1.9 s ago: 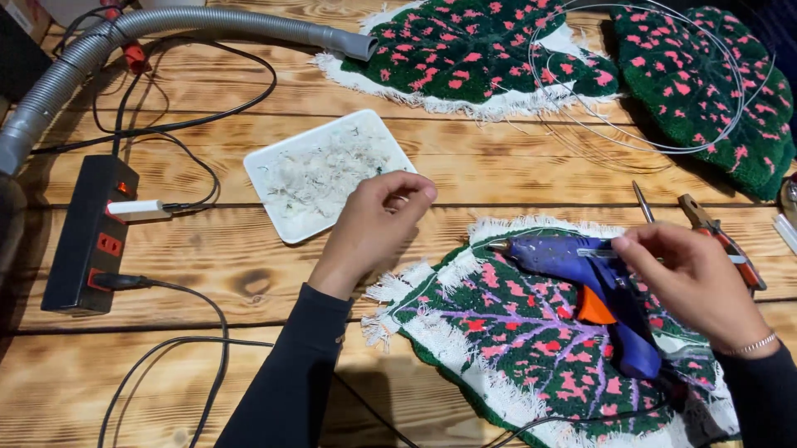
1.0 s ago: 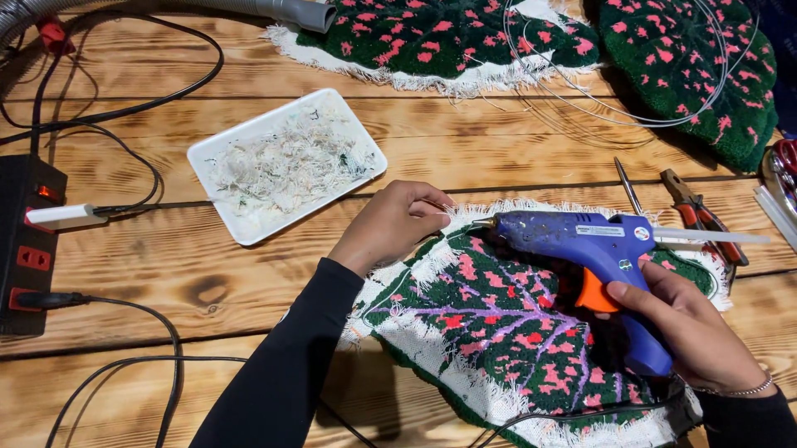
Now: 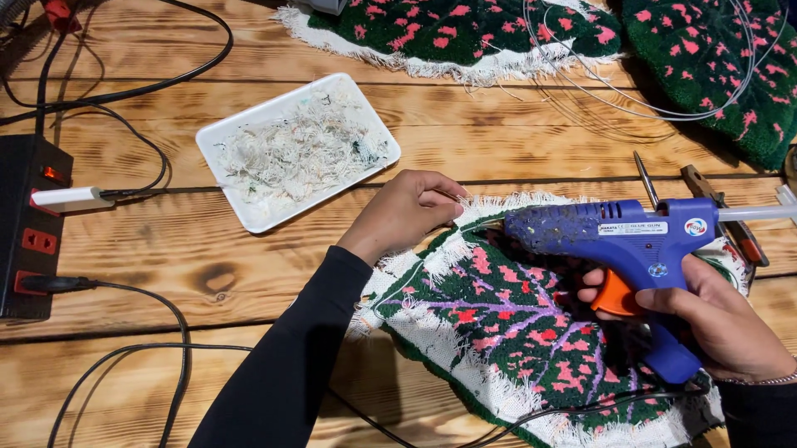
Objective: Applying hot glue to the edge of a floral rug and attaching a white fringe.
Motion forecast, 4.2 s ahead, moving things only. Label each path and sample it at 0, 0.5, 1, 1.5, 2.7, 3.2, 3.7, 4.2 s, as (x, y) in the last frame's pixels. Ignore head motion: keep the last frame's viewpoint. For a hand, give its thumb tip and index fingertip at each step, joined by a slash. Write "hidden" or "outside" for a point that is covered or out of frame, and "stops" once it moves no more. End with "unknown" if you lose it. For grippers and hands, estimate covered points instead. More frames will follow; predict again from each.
blue hot glue gun: (633, 240) (619, 240) (611, 239) (610, 239) (628, 240) (622, 244) (611, 246) (625, 252)
right hand: (643, 295)/(611, 261) (623, 276)/(606, 263) (615, 277)/(605, 269) (616, 274)/(609, 265) (628, 274)/(617, 269) (625, 278)/(609, 273) (618, 279)/(606, 270) (627, 284)/(613, 278)

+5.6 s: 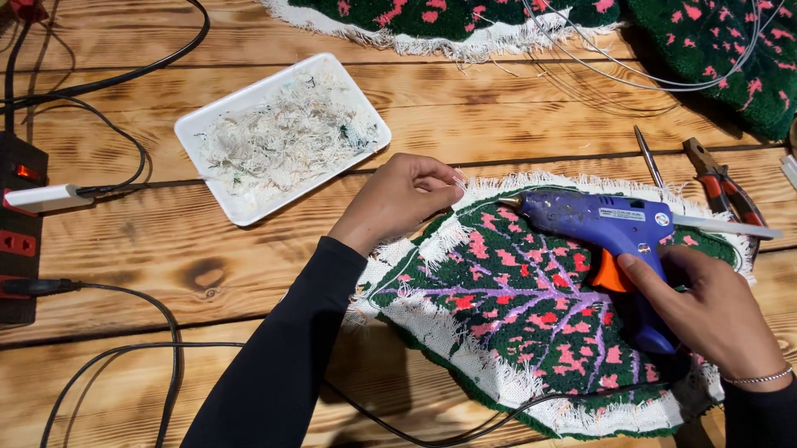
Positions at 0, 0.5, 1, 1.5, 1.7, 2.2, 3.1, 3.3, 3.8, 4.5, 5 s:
left hand: (462, 194)/(459, 188) (465, 197)/(456, 201) (469, 210)/(456, 210) (488, 280)/(462, 213) (492, 282)/(459, 212) (492, 281)/(460, 212) (487, 275)/(460, 214) (487, 276)/(462, 213) (485, 275)/(462, 211) (480, 279)/(457, 216) (478, 278)/(454, 216)
right hand: (630, 265)/(661, 269) (626, 239)/(659, 218) (483, 221)/(477, 205) (486, 239)/(470, 216) (488, 240)/(470, 217) (490, 240)/(471, 217) (487, 246)/(474, 209) (488, 246)/(475, 210) (487, 249)/(473, 211) (484, 254)/(468, 214) (484, 255)/(461, 214)

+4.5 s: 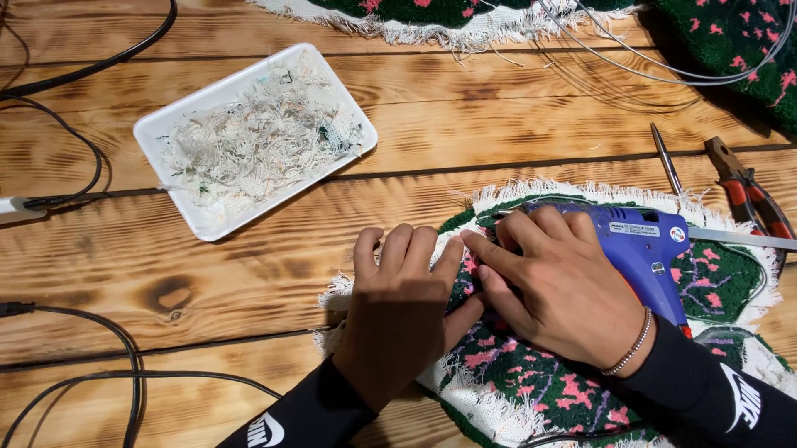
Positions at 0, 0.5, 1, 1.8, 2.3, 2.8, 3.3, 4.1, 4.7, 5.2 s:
left hand: (480, 307)/(456, 238) (479, 306)/(453, 238) (480, 299)/(448, 243) (477, 297)/(445, 244) (471, 301)/(437, 250) (468, 305)/(436, 253) (463, 307)/(435, 263) (468, 311)/(436, 253) (463, 307)/(438, 254) (466, 311)/(435, 262)
right hand: (485, 282)/(468, 236) (485, 283)/(460, 235) (484, 285)/(462, 238) (481, 282)/(455, 237) (477, 293)/(450, 243) (469, 299)/(453, 251) (470, 299)/(444, 246) (467, 293)/(445, 246) (476, 297)/(447, 244) (476, 303)/(443, 245)

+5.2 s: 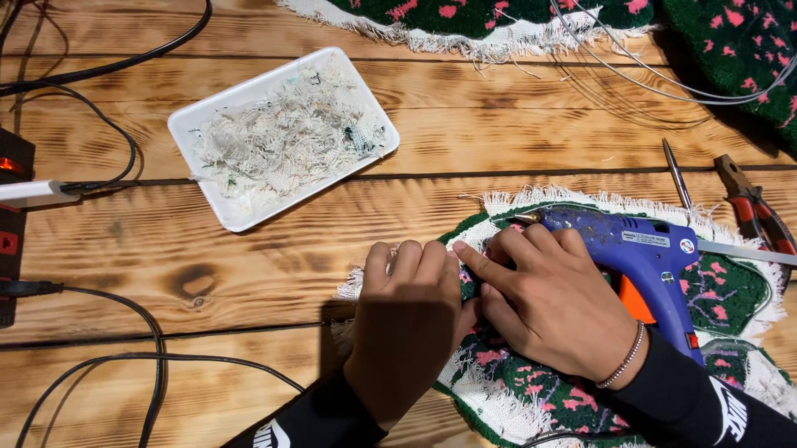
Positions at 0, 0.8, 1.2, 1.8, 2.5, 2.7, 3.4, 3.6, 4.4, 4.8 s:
left hand: (477, 309)/(448, 259) (471, 311)/(447, 259) (461, 326)/(440, 271) (460, 326)/(436, 266) (459, 328)/(434, 274) (457, 324)/(430, 268) (456, 322)/(430, 269) (455, 322)/(428, 271) (458, 322)/(444, 259) (460, 320)/(447, 252)
right hand: (487, 301)/(456, 243) (490, 301)/(460, 250) (489, 301)/(461, 251) (483, 307)/(453, 254) (479, 330)/(450, 277) (471, 329)/(444, 270) (473, 329)/(449, 278) (482, 326)/(461, 285) (490, 311)/(471, 267) (491, 312)/(463, 247)

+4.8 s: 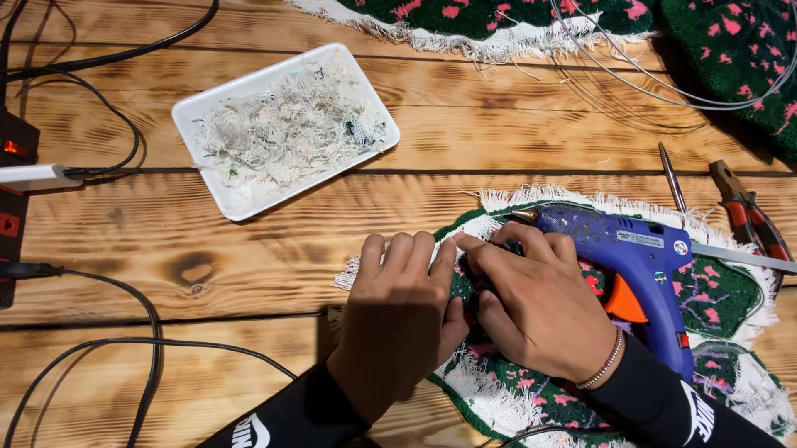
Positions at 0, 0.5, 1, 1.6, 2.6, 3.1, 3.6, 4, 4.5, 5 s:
right hand: (486, 301)/(461, 238) (490, 301)/(464, 244) (478, 297)/(460, 234) (480, 301)/(459, 241) (484, 302)/(466, 240) (497, 294)/(478, 224) (492, 308)/(483, 250) (485, 303)/(480, 256) (489, 302)/(475, 243) (483, 298)/(469, 231)

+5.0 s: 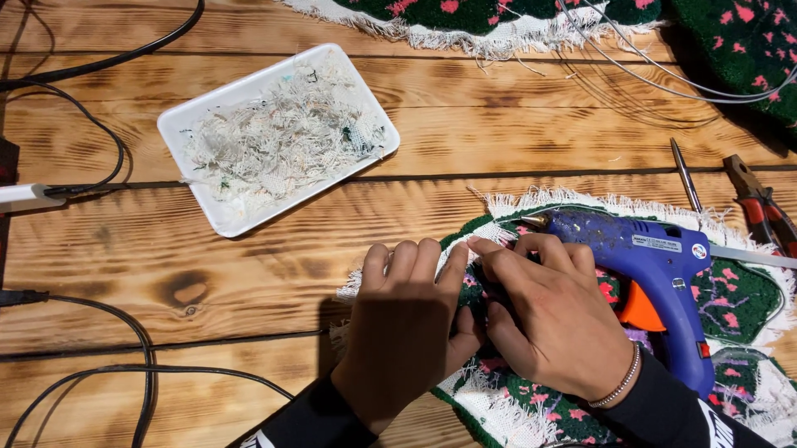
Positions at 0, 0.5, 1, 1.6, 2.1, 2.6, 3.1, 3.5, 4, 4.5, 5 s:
left hand: (465, 316)/(457, 247) (466, 317)/(458, 247) (463, 317)/(460, 250) (469, 310)/(470, 237) (466, 312)/(473, 234) (466, 310)/(477, 238) (477, 320)/(481, 241) (473, 316)/(484, 234) (471, 310)/(481, 239) (468, 314)/(482, 240) (469, 315)/(476, 242)
right hand: (491, 313)/(475, 242) (492, 313)/(478, 249) (502, 317)/(495, 270) (494, 314)/(492, 264) (500, 311)/(495, 254) (498, 310)/(496, 253) (500, 308)/(499, 251) (499, 309)/(500, 261) (500, 309)/(498, 248) stops

